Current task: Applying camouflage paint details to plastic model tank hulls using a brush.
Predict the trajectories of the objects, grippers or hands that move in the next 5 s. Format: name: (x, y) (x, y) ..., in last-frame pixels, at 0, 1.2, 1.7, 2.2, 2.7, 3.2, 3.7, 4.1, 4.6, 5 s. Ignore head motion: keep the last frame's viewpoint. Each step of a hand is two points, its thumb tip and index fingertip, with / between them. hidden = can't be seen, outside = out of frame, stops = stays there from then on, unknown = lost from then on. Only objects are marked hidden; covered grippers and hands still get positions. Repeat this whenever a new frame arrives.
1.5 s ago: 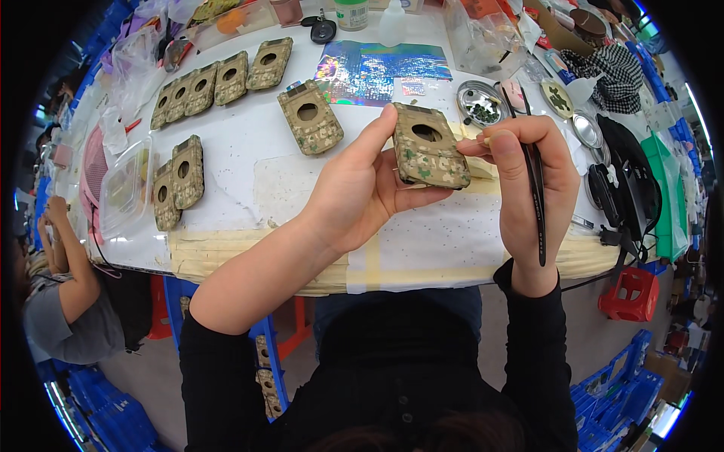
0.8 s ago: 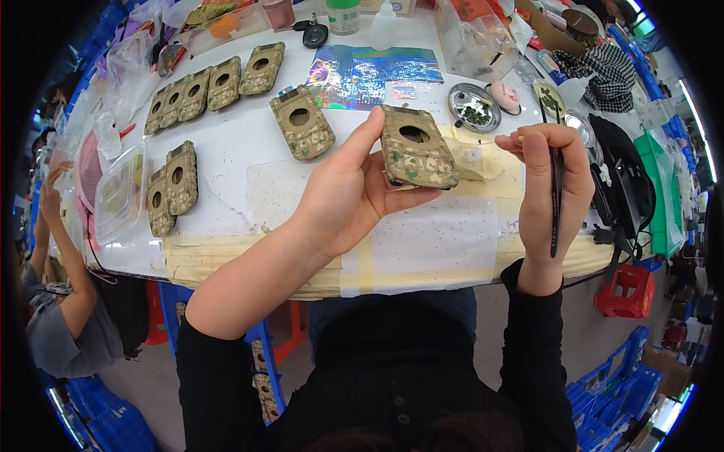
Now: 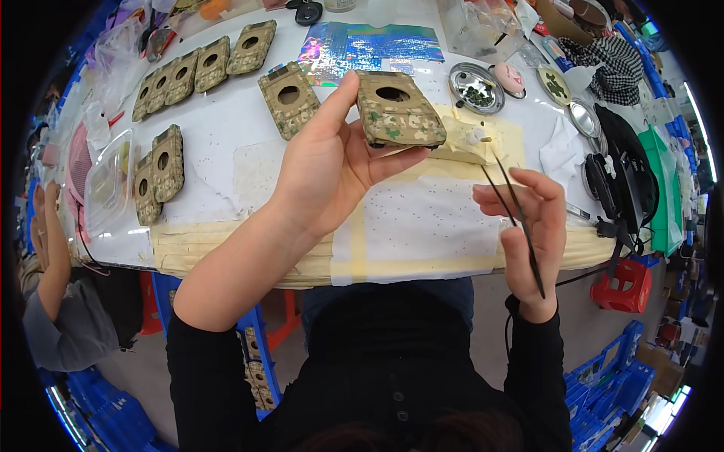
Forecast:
camouflage model tank hull: (398, 110) hidden hidden (411, 122) (417, 124) stops
black tweezers: (517, 224) (503, 197) (510, 197) (557, 164) (543, 135) (540, 137) (539, 139) (540, 136) (539, 142) (539, 147)
right hand: (500, 226)/(519, 161) (475, 192)/(466, 189) (483, 191)/(472, 188) (547, 156)/(521, 142) (502, 126)/(481, 119) (492, 132)/(476, 124) stops

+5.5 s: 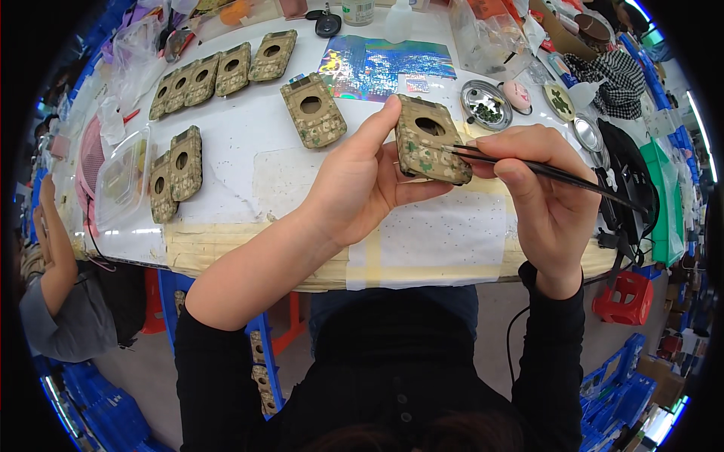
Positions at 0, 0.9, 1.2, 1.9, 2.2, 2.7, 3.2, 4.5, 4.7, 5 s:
black tweezers: (543, 169) (515, 236) (547, 232) (523, 186) (566, 202) (542, 187) (540, 188) (544, 230) (519, 223) (511, 203)
thin needle applicator with a tan handle: hidden hidden hidden (491, 152) (528, 155) (495, 154) stops
right hand: (489, 164)/(488, 144) (457, 212)/(471, 173) (499, 231)/(521, 178) (499, 162)/(508, 151) (527, 161)/(543, 151) (514, 152)/(505, 147) (510, 150)/(503, 146) (528, 215)/(544, 179) (490, 220)/(488, 205) (483, 198)/(478, 200)

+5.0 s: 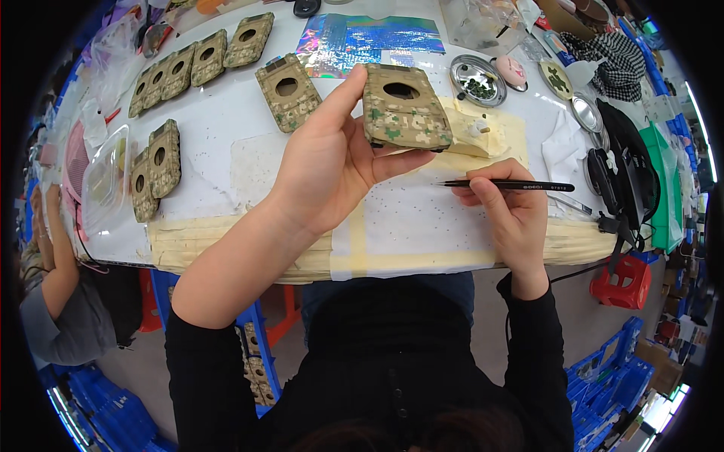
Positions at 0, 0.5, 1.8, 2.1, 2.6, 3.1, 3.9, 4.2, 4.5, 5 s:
camouflage model tank hull: (405, 106) (407, 108) (408, 109) (408, 109) (408, 110) (409, 113) stops
black tweezers: (507, 184) (503, 185) (503, 188) (503, 186) (502, 187) (503, 188) (565, 135) (563, 132) (565, 131) (555, 142)
right hand: (476, 180)/(471, 181) (471, 180)/(466, 182) (470, 185)/(468, 186) (470, 184)/(466, 184) (469, 184)/(467, 186) (472, 186)/(468, 184) (534, 116)/(512, 118) (513, 122)/(500, 118) (514, 119)/(499, 119) (501, 133)/(493, 126)

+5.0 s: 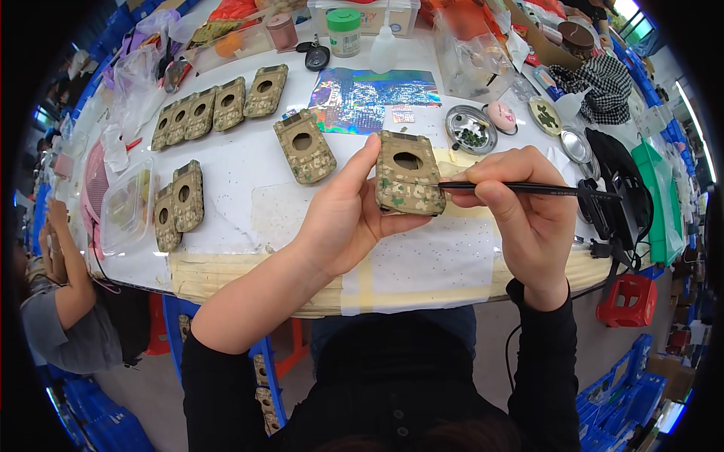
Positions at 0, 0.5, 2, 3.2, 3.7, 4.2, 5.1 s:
black tweezers: (527, 189) hidden (525, 191) (526, 192) (525, 193) (525, 195) (567, 185)

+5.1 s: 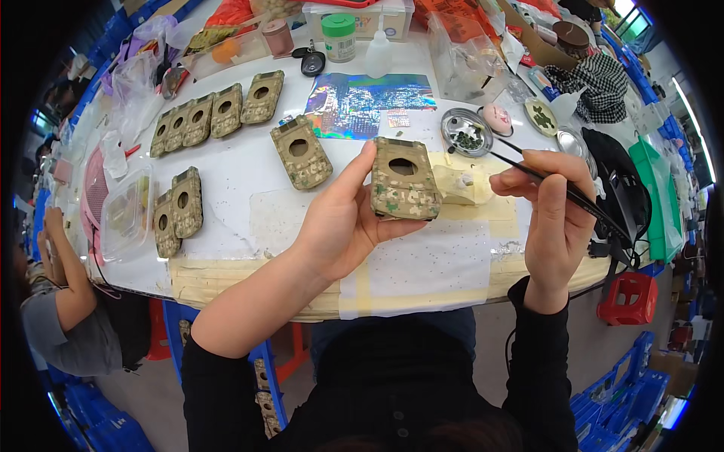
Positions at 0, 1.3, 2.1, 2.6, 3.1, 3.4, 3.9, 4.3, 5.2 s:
camouflage model tank hull: (404, 179) (404, 185) (404, 188) (403, 186) (391, 168) (390, 166) (395, 163) (395, 163) (390, 158)
black tweezers: (562, 186) (529, 201) (514, 202) (539, 193) (501, 199) (535, 241) (484, 275) (505, 257) (470, 250)
thin needle applicator with a tan handle: (468, 184) (480, 180) (467, 181) (499, 168) (475, 173) (470, 185) stops
left hand: (362, 143)/(411, 160) (371, 147)/(427, 166) (371, 150)/(428, 168) (371, 148)/(425, 164) (357, 137)/(409, 149) (350, 135)/(406, 146) (350, 134)/(405, 144) (353, 135)/(402, 142) (345, 131)/(401, 139)
right hand: (537, 179)/(525, 165) (489, 176)/(489, 168) (474, 175)/(474, 172) (509, 158)/(502, 160) (479, 176)/(485, 163) (536, 247)/(524, 181) (450, 281)/(452, 259) (468, 260)/(472, 254) (428, 249)/(432, 244)

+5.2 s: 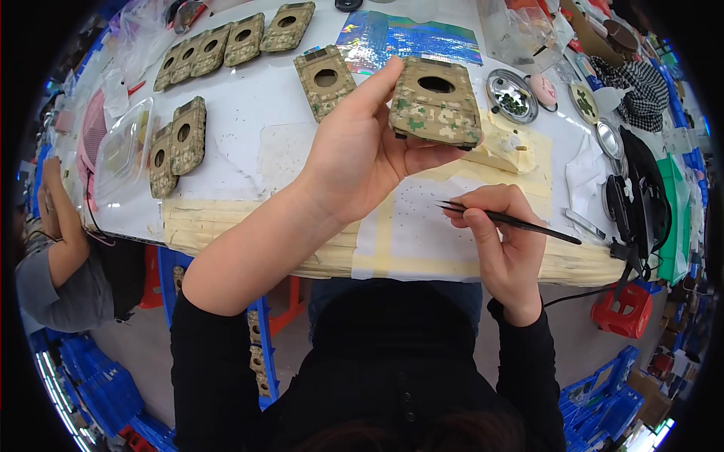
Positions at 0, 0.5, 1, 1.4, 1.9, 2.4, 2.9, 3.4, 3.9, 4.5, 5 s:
camouflage model tank hull: (436, 102) (440, 100) (441, 100) (441, 99) (441, 99) (442, 100) (441, 100) (436, 105) (439, 120) (441, 125) (442, 126)
black tweezers: (509, 220) (486, 199) (480, 196) (478, 195) (479, 195) (479, 194) (480, 194) (579, 197) (586, 166) (574, 158) (573, 160)
right hand: (464, 211)/(468, 206) (441, 200)/(446, 202) (433, 199)/(440, 200) (433, 198)/(440, 197) (433, 197)/(440, 198) (433, 196)/(438, 196) (436, 196)/(441, 196) (563, 183)/(548, 181) (560, 154)/(547, 142) (550, 147)/(531, 136) (551, 149)/(530, 139)

